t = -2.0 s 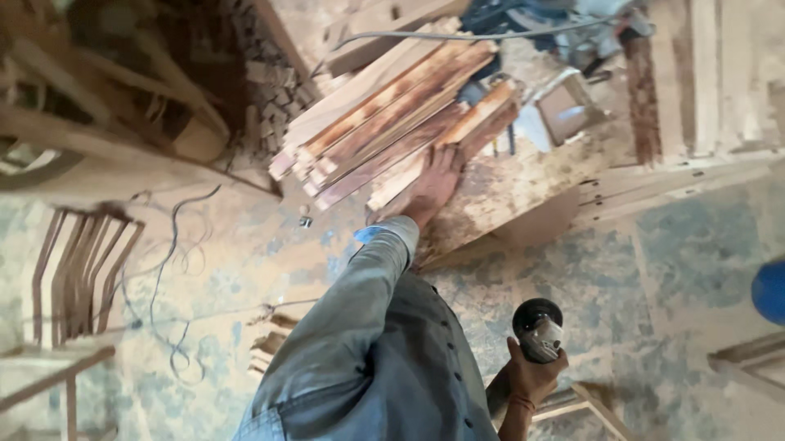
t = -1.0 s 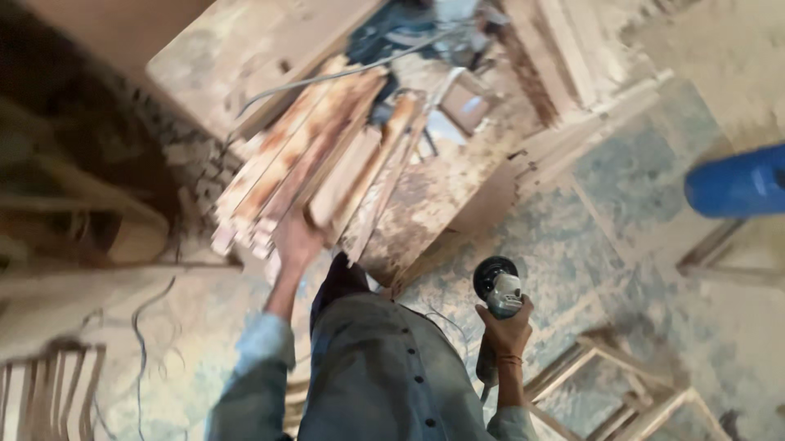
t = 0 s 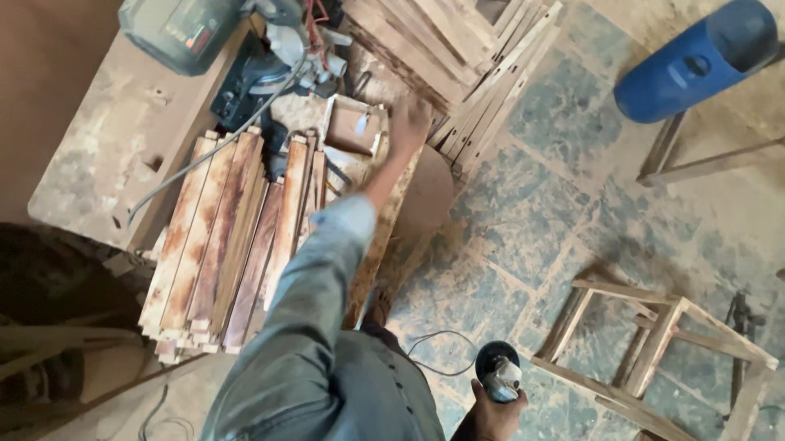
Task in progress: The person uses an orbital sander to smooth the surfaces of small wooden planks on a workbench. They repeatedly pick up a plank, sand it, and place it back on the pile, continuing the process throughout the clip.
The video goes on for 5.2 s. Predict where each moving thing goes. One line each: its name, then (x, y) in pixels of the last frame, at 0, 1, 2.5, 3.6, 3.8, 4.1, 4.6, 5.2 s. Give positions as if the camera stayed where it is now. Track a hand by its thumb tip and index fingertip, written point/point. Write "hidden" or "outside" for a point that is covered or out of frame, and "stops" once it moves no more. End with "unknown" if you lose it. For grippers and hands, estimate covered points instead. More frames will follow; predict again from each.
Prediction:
handheld disc sander: (499, 374) (476, 297) (476, 303) (480, 301) (483, 302) (485, 296) (474, 290) (442, 280)
dark reddish-brown wooden plank: (254, 263) (253, 266) (277, 249) (255, 309) (258, 313) (304, 312) (324, 339) (334, 349)
left hand: (431, 91)/(417, 82) (296, 241)/(268, 223) (287, 289)/(283, 286) (310, 279)/(302, 276) (303, 277)/(300, 280) (325, 288)/(317, 272) (342, 308)/(330, 295) (349, 341)/(331, 339)
right hand: (474, 381)/(525, 389) (459, 318)/(498, 294) (459, 324)/(498, 299) (461, 319)/(499, 298) (466, 322)/(506, 302) (468, 317)/(506, 297) (459, 311)/(494, 287) (432, 304)/(461, 272)

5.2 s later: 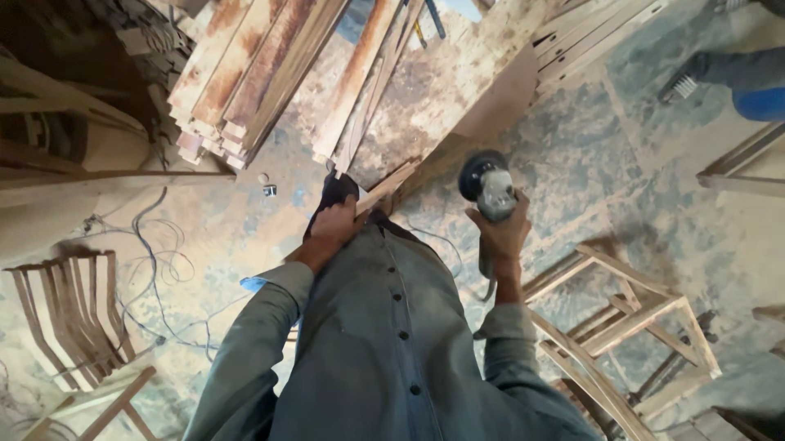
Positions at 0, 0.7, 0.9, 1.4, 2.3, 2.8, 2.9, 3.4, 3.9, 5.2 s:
handheld disc sander: (492, 190) (444, 157) (446, 157) (445, 159) (458, 172) (450, 171) (450, 171) (450, 169) (462, 165) (458, 164)
dark reddish-brown wooden plank: (353, 214) (344, 209) (344, 209) (337, 211) (343, 218) (345, 218) (344, 219) (344, 218) (347, 217) (333, 208)
left hand: (368, 213)/(351, 205) (367, 209)/(347, 182) (368, 208)/(349, 188) (365, 206)/(347, 190) (354, 211)/(353, 198) (355, 213)/(355, 200) (355, 213)/(355, 200) (355, 213)/(355, 201) (359, 221)/(355, 206) (344, 212)/(358, 176)
right hand: (471, 209)/(515, 189) (432, 189)/(463, 145) (432, 188)/(463, 147) (432, 190)/(464, 147) (442, 200)/(476, 163) (438, 201)/(472, 160) (437, 201)/(472, 160) (438, 200)/(473, 158) (445, 194)/(479, 161) (441, 193)/(479, 157)

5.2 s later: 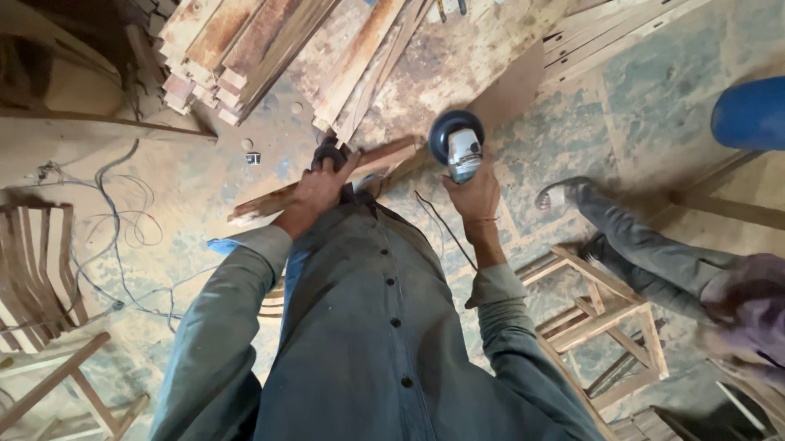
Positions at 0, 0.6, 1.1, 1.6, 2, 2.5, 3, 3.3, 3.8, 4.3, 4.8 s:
handheld disc sander: (461, 149) (439, 146) (450, 142) (463, 150) (489, 188) (510, 209) (510, 188) (505, 193) (511, 207) (515, 208) (506, 184)
dark reddish-brown wooden plank: (326, 180) (319, 185) (316, 178) (334, 168) outside (377, 11) stops
pinkish wooden plank: hidden hidden hidden hidden outside (315, 8) outside (341, 48) (351, 199) (344, 220) (339, 186)
left hand: (335, 187)/(354, 151) (335, 184)/(358, 162) (329, 194)/(351, 151) (343, 180)/(346, 144) (383, 60)/(370, 6) outside (320, 11)/outside (338, 118)/(339, 109) (352, 168)/(362, 194) (373, 198)/(376, 175) (361, 167)/(354, 185)
right hand: (440, 177)/(483, 145) (429, 178)/(460, 143) (435, 172)/(471, 137) (442, 176)/(482, 151) (462, 207)/(512, 196) (480, 221)/(531, 221) (482, 203)/(533, 197) (478, 208)/(524, 203) (484, 218)/(528, 218) (486, 225)/(531, 221) (481, 199)/(525, 186)

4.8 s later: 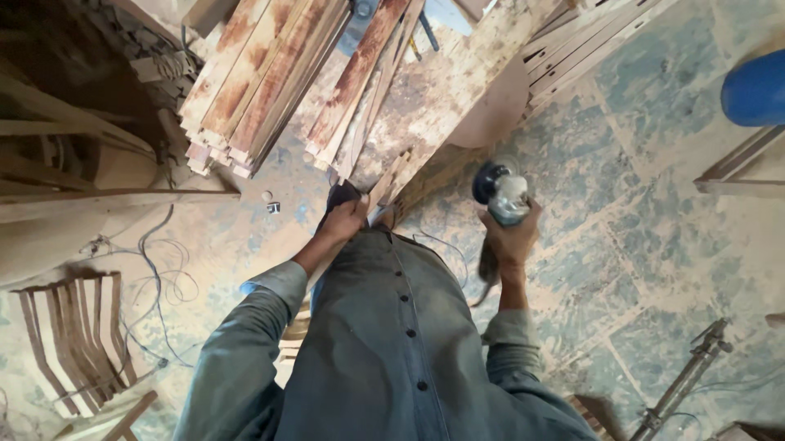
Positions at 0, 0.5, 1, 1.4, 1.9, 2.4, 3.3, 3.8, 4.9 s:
handheld disc sander: (504, 195) (446, 163) (437, 156) (435, 156) (438, 160) (447, 163) (443, 169) (444, 167) (437, 157)
pinkish wooden plank: (351, 220) (348, 217) (348, 215) (345, 215) (343, 213) (345, 218) (347, 228) (348, 225) (332, 211)
left hand: (367, 199)/(364, 217) (374, 212)/(354, 209) (373, 211)/(353, 213) (373, 209)/(349, 208) (370, 210)/(349, 205) (367, 216)/(353, 210) (372, 220)/(358, 208) (368, 216)/(359, 209) (358, 209)/(346, 201)
right hand: (483, 212)/(524, 194) (436, 191)/(464, 157) (427, 186)/(455, 148) (427, 186)/(452, 149) (430, 188)/(456, 153) (436, 192)/(469, 148) (436, 200)/(464, 159) (441, 198)/(466, 155) (430, 187)/(456, 153)

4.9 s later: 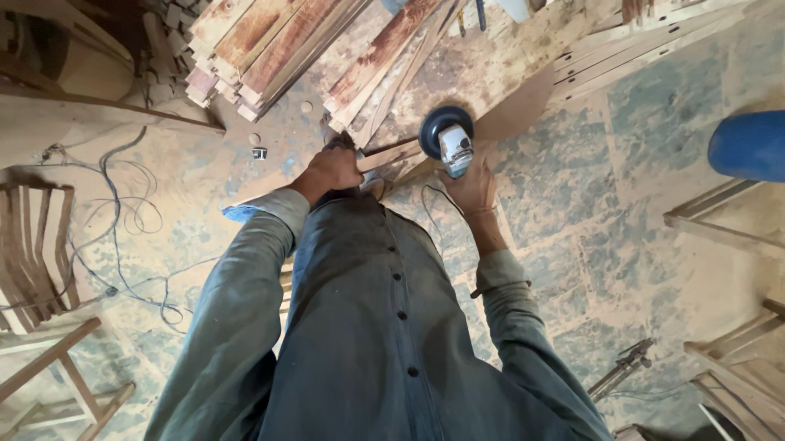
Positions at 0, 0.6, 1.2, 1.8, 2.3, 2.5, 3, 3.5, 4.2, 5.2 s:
handheld disc sander: (453, 143) (456, 147) (452, 161) (452, 153) (446, 145) (450, 145) (496, 192) (510, 222) (508, 206) (506, 221)
pinkish wooden plank: (331, 175) (329, 184) (341, 194) (337, 192) (338, 181) (340, 181) (407, 63) (406, 25) stops
yellowish wooden plank: hidden hidden hidden hidden hidden hidden outside outside outside (341, 212)
left hand: (360, 178)/(347, 167) (363, 183)/(350, 171) (359, 182)/(352, 170) (360, 195)/(354, 184) (353, 191)/(352, 190) (357, 189)/(355, 181) (406, 92)/(383, 50) (424, 12)/outside outside (377, 194)/(383, 172)
right hand: (438, 172)/(473, 144) (439, 175)/(477, 143) (441, 192)/(477, 150) (440, 183)/(474, 149) (430, 174)/(466, 143) (432, 170)/(469, 143) (469, 211)/(518, 200) (481, 232)/(530, 234) (479, 218)/(528, 214) (477, 229)/(523, 235)

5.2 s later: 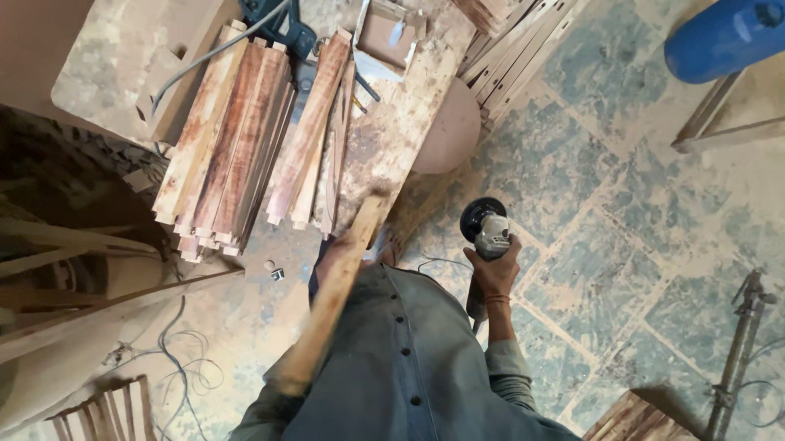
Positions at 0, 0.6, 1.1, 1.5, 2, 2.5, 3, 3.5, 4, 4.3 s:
handheld disc sander: (488, 230) (493, 228) (471, 209) (431, 193) (411, 192) (410, 189) (408, 188) (412, 193) stops
yellowish wooden plank: (332, 292) (326, 295) (344, 264) (335, 270) (331, 267) (324, 263) (319, 263) (318, 263) (329, 269) (329, 269)
left hand: (359, 262)/(354, 242) (332, 260)/(342, 266) (358, 264)/(343, 260) (356, 263)/(341, 258) (351, 256)/(335, 257) (348, 254)/(333, 255) (345, 254)/(332, 254) (343, 253)/(329, 254) (342, 258)/(334, 249) (342, 257)/(336, 250)
right hand: (467, 250)/(511, 234) (473, 249)/(512, 232) (457, 232)/(494, 206) (426, 222)/(449, 185) (410, 221)/(425, 178) (408, 218)/(424, 180) (408, 217)/(422, 177) (414, 221)/(426, 180) stops

